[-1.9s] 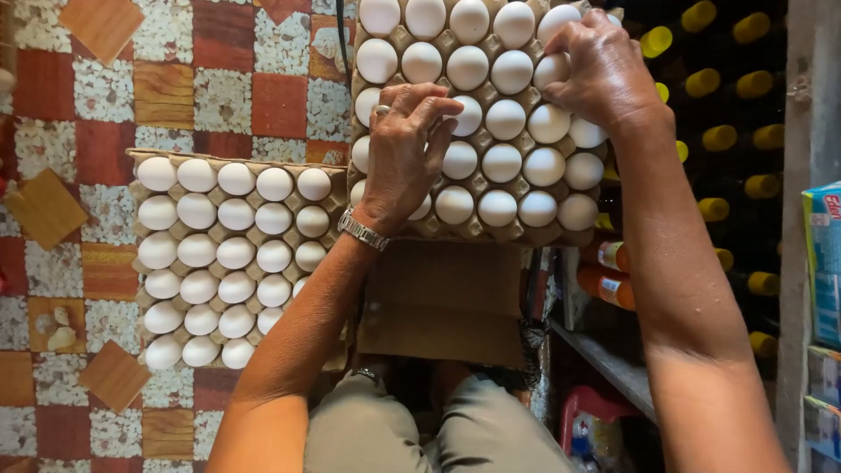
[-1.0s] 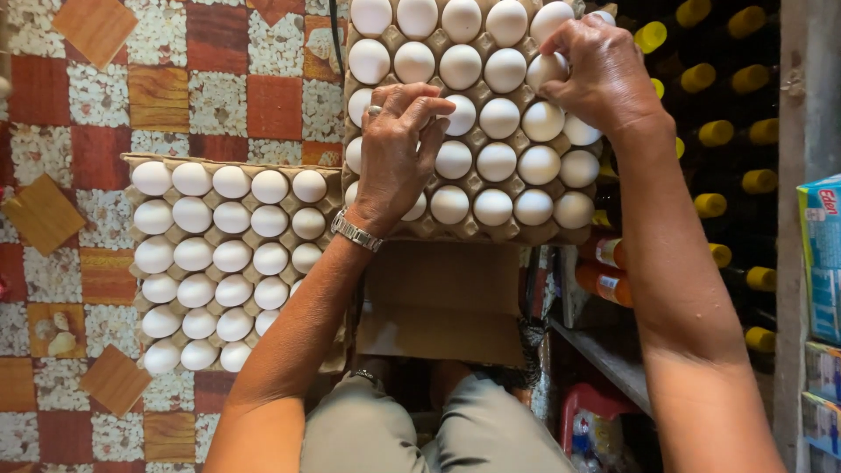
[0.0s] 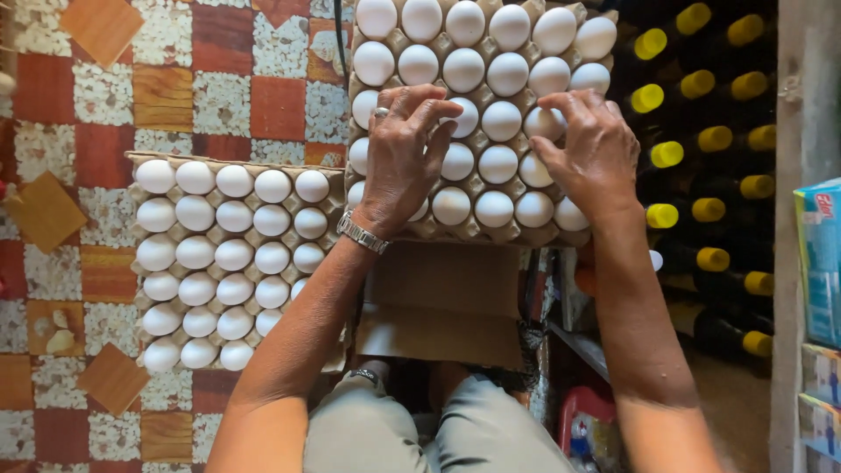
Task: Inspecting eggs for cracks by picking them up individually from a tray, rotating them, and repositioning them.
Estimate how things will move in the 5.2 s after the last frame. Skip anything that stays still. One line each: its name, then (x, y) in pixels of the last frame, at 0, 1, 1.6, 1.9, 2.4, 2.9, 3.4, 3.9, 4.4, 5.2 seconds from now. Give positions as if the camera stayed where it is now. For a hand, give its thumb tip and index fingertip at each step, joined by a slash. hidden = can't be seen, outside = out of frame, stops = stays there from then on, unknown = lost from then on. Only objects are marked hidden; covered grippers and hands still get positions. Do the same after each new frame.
white egg: (544, 124) (568, 123) (571, 182) (574, 190) (565, 190) (565, 207) (574, 223) (571, 212) (540, 223) (548, 276)
left hand: (448, 122)/(458, 114) (517, 159)/(523, 109) (562, 216)/(570, 146) (558, 218)/(575, 156) (570, 224)/(568, 161) (561, 225)/(574, 166) (565, 242)/(578, 190) (575, 241)/(572, 172) (563, 216)/(551, 195) (563, 227)/(610, 236)
right hand: (537, 143)/(544, 106) (567, 144)/(598, 99) (572, 210)/(610, 164) (576, 221)/(605, 170) (569, 221)/(598, 164) (647, 243)/(616, 247) (581, 257)/(600, 182) (572, 249)/(610, 206) (522, 229)/(558, 208) (575, 286)/(555, 240)

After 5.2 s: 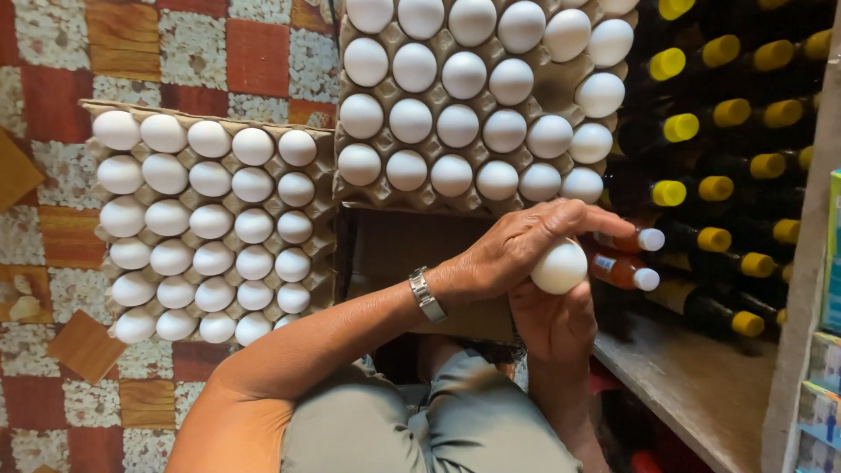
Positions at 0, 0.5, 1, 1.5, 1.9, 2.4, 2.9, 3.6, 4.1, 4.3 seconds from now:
white egg: (559, 265) (573, 264) (559, 253) (545, 243) (541, 264) (541, 264) (562, 272) (611, 209) (491, 222) (527, 244)
left hand: (586, 216)/(635, 228) (609, 303)/(615, 253) (559, 184)/(590, 172) (557, 174)/(592, 171) (576, 192)/(595, 181) (544, 198)/(572, 197) (571, 266)/(592, 219) (597, 295)/(605, 221) (517, 255)/(521, 200) (539, 284)/(540, 220)
right hand: (586, 278)/(567, 226) (590, 244)/(560, 212) (451, 224)/(429, 198) (514, 253)/(512, 220) (502, 284)/(547, 241) (543, 275)/(545, 229) (590, 256)/(577, 219) (586, 217)/(577, 201) (570, 245)/(559, 280) (551, 263)/(568, 224)

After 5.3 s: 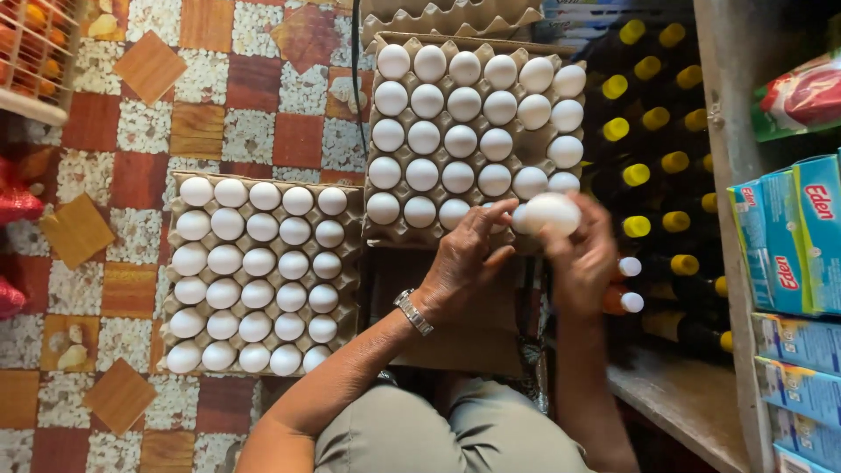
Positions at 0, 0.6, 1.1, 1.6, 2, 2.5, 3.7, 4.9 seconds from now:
white egg: (552, 215) (573, 130) (540, 139) (535, 144) (531, 143) (529, 142) (558, 117) (551, 143)
left hand: (511, 249)/(514, 199) (498, 243)/(506, 214) (494, 245)/(505, 216) (493, 247)/(504, 218) (493, 247)/(503, 219) (490, 246)/(499, 222) (559, 112)/(558, 94) (542, 158)/(558, 117)
right hand: (547, 228)/(576, 197) (567, 145)/(584, 98) (536, 153)/(542, 118) (531, 159)/(538, 131) (529, 157)/(530, 131) (552, 144)/(554, 118) (554, 135)/(581, 110) (575, 131)/(576, 119)

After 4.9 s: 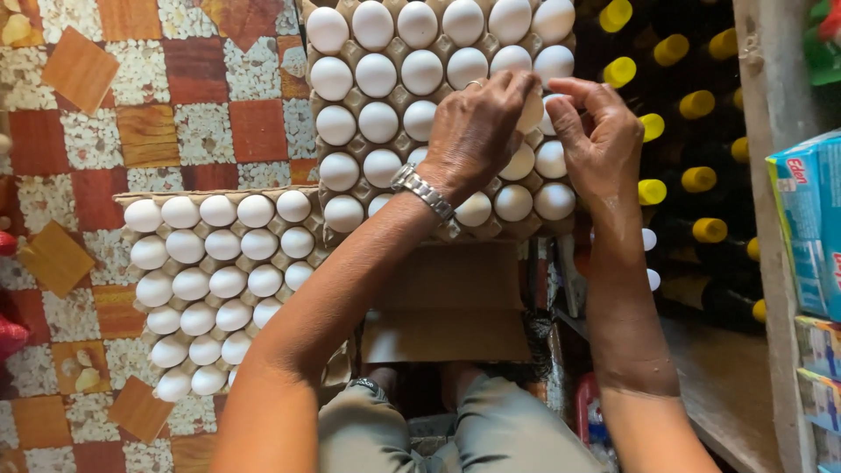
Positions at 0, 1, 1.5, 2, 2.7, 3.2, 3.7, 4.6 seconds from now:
white egg: (530, 109) (518, 111) (512, 113) (506, 113) (505, 115) (507, 112) (503, 111) (495, 126)
white egg: (465, 117) (465, 117) (465, 117) (465, 117) hidden hidden (477, 109) (517, 161)
left hand: (520, 130)/(531, 79) (517, 107)/(514, 99) (498, 120)/(511, 74) (451, 112)/(453, 68) (464, 118)/(474, 116) (474, 107)/(474, 107) (472, 132)/(473, 97) (495, 167)/(529, 148)
right hand: (551, 100)/(552, 81) (517, 118)/(532, 109) (515, 134)/(518, 100) (508, 132)/(507, 98) (512, 134)/(511, 103) (503, 136)/(507, 113) (497, 139)/(501, 110) (501, 193)/(529, 121)

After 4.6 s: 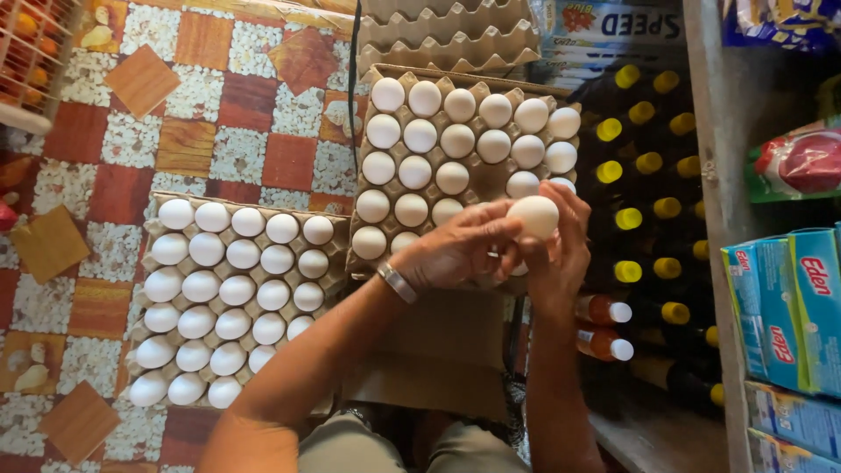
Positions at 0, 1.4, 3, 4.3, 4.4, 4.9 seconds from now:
white egg: (532, 218) (548, 282) hidden (514, 270) (498, 253) (507, 251)
left hand: (515, 219)/(540, 211) (535, 302)/(544, 255) (544, 248)/(557, 211) (524, 236)/(534, 253) (494, 210)/(511, 239) (504, 238)/(530, 218)
right hand: (520, 238)/(546, 190) (561, 283)/(540, 261) (530, 262)/(535, 247) (541, 250)/(527, 230) (539, 248)/(527, 229) (528, 236)/(521, 229)

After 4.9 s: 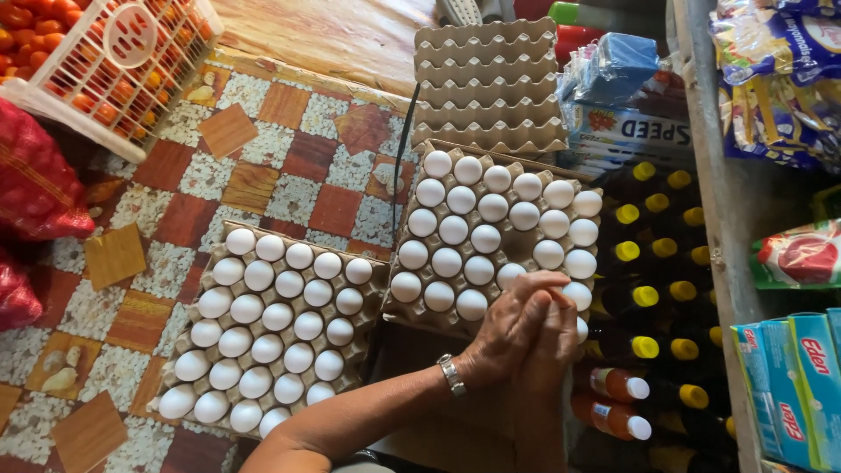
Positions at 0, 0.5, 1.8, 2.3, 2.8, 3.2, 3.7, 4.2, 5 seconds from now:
white egg: (541, 313) (550, 312) (567, 324) (563, 320) (548, 309) (573, 310) (574, 309) (584, 307) (590, 312)
left hand: (545, 298)/(566, 285) (567, 333)/(568, 292) (575, 344)/(586, 306) (569, 335)/(580, 297) (537, 284)/(563, 274) (563, 317)/(574, 281) (565, 335)/(567, 283) (568, 326)/(571, 293) (565, 319)/(540, 323)
right hand: (559, 303)/(552, 296) (583, 306)/(560, 283) (611, 316)/(566, 300) (604, 320)/(554, 293) (591, 317)/(561, 287) (604, 324)/(587, 292) (608, 330)/(594, 296) (584, 318)/(610, 300) (610, 318)/(610, 301)

